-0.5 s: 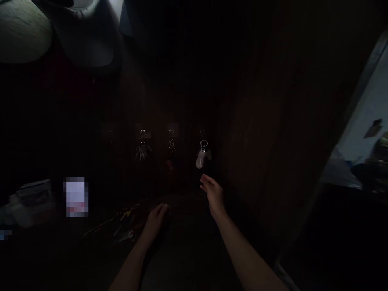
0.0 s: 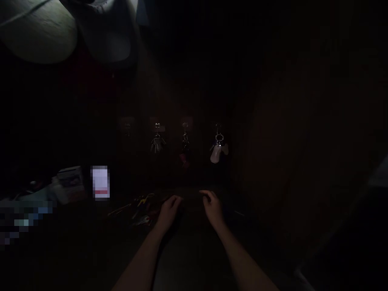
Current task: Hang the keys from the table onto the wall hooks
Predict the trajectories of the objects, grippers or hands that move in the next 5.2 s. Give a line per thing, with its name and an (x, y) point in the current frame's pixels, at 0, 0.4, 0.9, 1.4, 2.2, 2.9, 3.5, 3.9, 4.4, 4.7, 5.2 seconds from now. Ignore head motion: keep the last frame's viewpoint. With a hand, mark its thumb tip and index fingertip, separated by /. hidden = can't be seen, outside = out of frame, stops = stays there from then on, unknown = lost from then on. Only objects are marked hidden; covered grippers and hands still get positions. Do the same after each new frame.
dark key bunch: (154, 210) (154, 210) (154, 210) (154, 210) (160, 201) (176, 206) (184, 208) (184, 205) (179, 204) (176, 201) (173, 199)
left hand: (182, 197)/(184, 202) (184, 208)/(188, 209) (168, 203)/(172, 200) (130, 197)/(135, 189) (163, 190)/(162, 185) (179, 200)/(175, 196) (186, 206)/(185, 201) (183, 203)/(181, 198) (177, 199)/(174, 195) (173, 195)/(169, 191) (164, 186)/(163, 186)
right hand: (204, 197)/(198, 193) (200, 201)/(193, 199) (199, 201)/(193, 201) (199, 201)/(193, 201) (200, 200)/(193, 200) (190, 198)/(185, 193) (189, 197)/(187, 197) (195, 192)/(191, 194) (193, 201)/(189, 202) stops

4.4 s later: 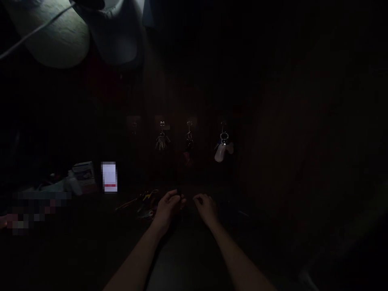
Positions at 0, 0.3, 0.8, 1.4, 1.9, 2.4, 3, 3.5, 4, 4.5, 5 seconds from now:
dark key bunch: (182, 200) (179, 198) (175, 196) (159, 182) (138, 159) (134, 146) (136, 143) stops
left hand: (180, 196)/(178, 192) (176, 192)/(173, 188) (168, 182)/(167, 183) (154, 170)/(153, 170) (138, 146)/(133, 144) (135, 137)/(131, 136) (137, 143)/(134, 143) (140, 161)/(136, 159) (138, 186)/(136, 183) (144, 199)/(146, 194) (157, 213)/(161, 200)

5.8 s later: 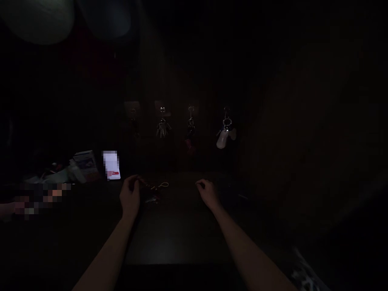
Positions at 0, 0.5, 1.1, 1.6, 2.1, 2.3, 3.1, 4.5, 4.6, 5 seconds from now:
keys with blue tag: (239, 197) (239, 197) hidden hidden hidden hidden (219, 187) (192, 129) stops
left hand: (137, 181)/(137, 177) (143, 184)/(143, 181) (145, 186)/(147, 182) (149, 190)/(154, 184) (146, 187)/(148, 182) stops
right hand: (198, 184)/(195, 185) (200, 181)/(196, 181) (229, 187)/(223, 184) (225, 186)/(223, 188) (207, 190)/(203, 186) (234, 196)/(225, 190) (221, 176)/(221, 177) (192, 116)/(190, 118) (192, 116)/(190, 117) (202, 134)/(198, 132)

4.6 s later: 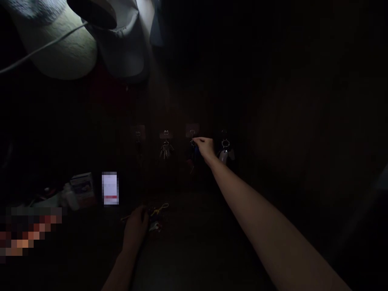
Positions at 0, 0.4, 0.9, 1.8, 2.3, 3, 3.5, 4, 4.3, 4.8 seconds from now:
key with yellow cord: (159, 209) (159, 209) (159, 209) (161, 210) (164, 201) (182, 222) (171, 205) (165, 191) (143, 165) (136, 146)
left hand: (146, 212)/(150, 208) (146, 212)/(149, 209) (150, 218)/(157, 211) (163, 208)/(162, 208) (164, 193)/(167, 197) (183, 208)/(184, 209) (177, 207)/(170, 199) (164, 193)/(163, 191) (142, 167)/(142, 165) (135, 145)/(135, 144)
right hand: (193, 139)/(191, 139) (205, 156)/(200, 153) (208, 214)/(203, 214) (208, 213)/(202, 215) (199, 212)/(194, 210) (178, 200)/(177, 202) (173, 196)/(174, 198) (180, 195)/(177, 195) (197, 205)/(194, 208) (197, 214)/(193, 216)

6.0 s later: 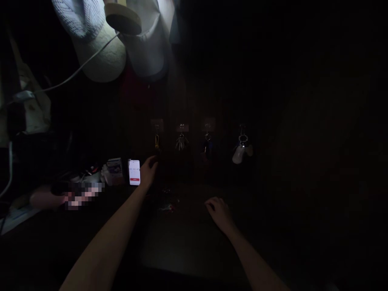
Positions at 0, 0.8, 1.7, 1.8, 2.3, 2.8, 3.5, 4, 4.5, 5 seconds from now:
key with red cord: (169, 196) (169, 196) (168, 199) (168, 200) (168, 201) (173, 202) (174, 185) (188, 196) (188, 196) (172, 189)
left hand: (156, 163)/(156, 156) (165, 197)/(169, 192) (168, 200)/(167, 196) (166, 196)/(165, 192) (163, 202)/(168, 198) (174, 213)/(177, 214) (174, 184)/(175, 184) (191, 198)/(193, 200) (188, 196)/(188, 197) (170, 179)/(171, 176)
right hand: (208, 205)/(204, 205) (208, 205)/(204, 205) (208, 205)/(204, 205) (208, 205)/(204, 205) (208, 205)/(204, 205) (208, 205)/(204, 206) (209, 201)/(204, 201) (190, 193)/(188, 193) (188, 189)/(188, 193) (202, 191)/(200, 195)

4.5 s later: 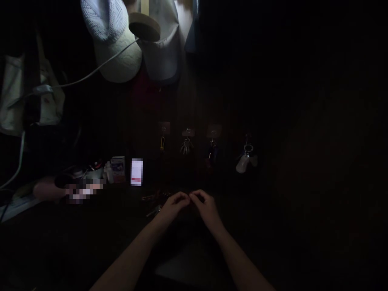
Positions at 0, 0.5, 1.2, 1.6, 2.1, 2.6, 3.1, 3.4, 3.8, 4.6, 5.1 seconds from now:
key with red cord: (190, 200) (175, 192) (161, 150) (163, 144) (163, 145) stops
silver keys with red loop: (156, 210) (156, 210) (156, 210) (156, 210) (156, 210) (156, 210) (156, 210) (156, 210) (159, 210) (166, 211) (182, 216)
left hand: (190, 200)/(190, 202) (173, 182)/(174, 179) (160, 142)/(160, 139) (163, 138)/(163, 135) (164, 142)/(162, 139) (161, 150)/(160, 146) (161, 167)/(160, 163) (160, 184)/(160, 180) (163, 202)/(166, 198) (166, 210)/(169, 206) (179, 205)/(176, 201)
right hand: (190, 194)/(190, 197) (204, 197)/(201, 201) (206, 208)/(204, 214) (206, 209)/(204, 215) (206, 210)/(203, 215) (206, 209)/(203, 215) (206, 210)/(203, 215) (206, 210)/(203, 215) (206, 210)/(203, 215) (205, 211)/(203, 215) (200, 214)/(198, 216)

